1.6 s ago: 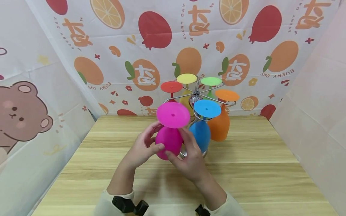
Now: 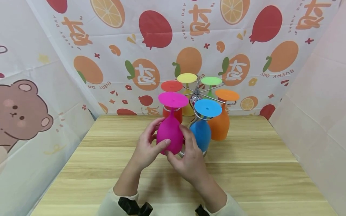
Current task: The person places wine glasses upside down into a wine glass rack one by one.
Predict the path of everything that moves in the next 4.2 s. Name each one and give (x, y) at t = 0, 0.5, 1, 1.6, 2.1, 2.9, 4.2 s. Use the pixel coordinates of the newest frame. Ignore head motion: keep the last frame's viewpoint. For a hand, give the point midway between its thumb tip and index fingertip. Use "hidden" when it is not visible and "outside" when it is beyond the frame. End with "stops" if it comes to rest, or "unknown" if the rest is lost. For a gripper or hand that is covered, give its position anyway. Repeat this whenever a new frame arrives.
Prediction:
pink plastic wine glass: (171, 128) (176, 126) (177, 125) (177, 124) (174, 123) (171, 124) (170, 126)
left hand: (158, 130) (164, 127) (165, 125) (166, 123) (162, 123) (159, 125) (159, 128)
right hand: (163, 141) (168, 137) (168, 136) (168, 135) (165, 134) (163, 135) (162, 137)

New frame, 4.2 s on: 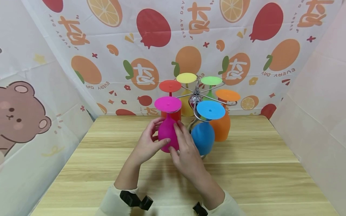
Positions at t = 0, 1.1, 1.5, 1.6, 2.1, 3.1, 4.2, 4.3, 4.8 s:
right hand: (161, 138) (163, 136) (163, 136) (163, 136) (163, 136) (162, 137) (162, 137) (163, 137) (170, 145)

